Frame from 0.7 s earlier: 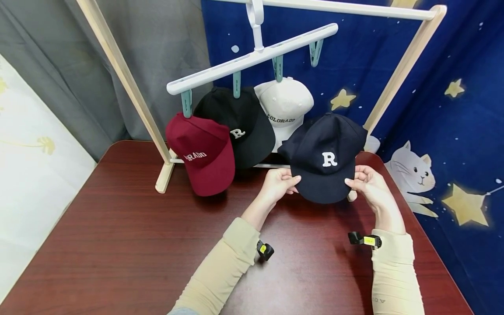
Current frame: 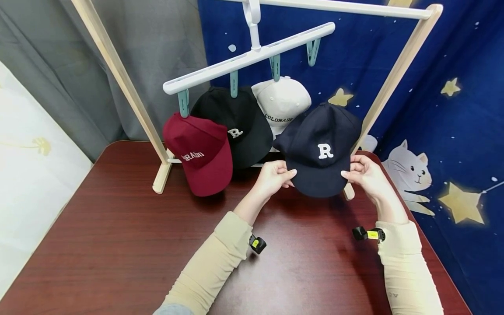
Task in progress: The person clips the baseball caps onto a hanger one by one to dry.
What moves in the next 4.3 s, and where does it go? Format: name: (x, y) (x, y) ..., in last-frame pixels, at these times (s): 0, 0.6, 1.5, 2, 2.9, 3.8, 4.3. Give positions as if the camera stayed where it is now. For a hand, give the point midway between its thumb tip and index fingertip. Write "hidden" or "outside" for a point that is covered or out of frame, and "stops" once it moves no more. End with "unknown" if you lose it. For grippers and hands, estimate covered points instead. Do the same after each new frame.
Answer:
right hand: (340, 167) (340, 163) (342, 155) (350, 141) (347, 86) (324, 62) (318, 54)

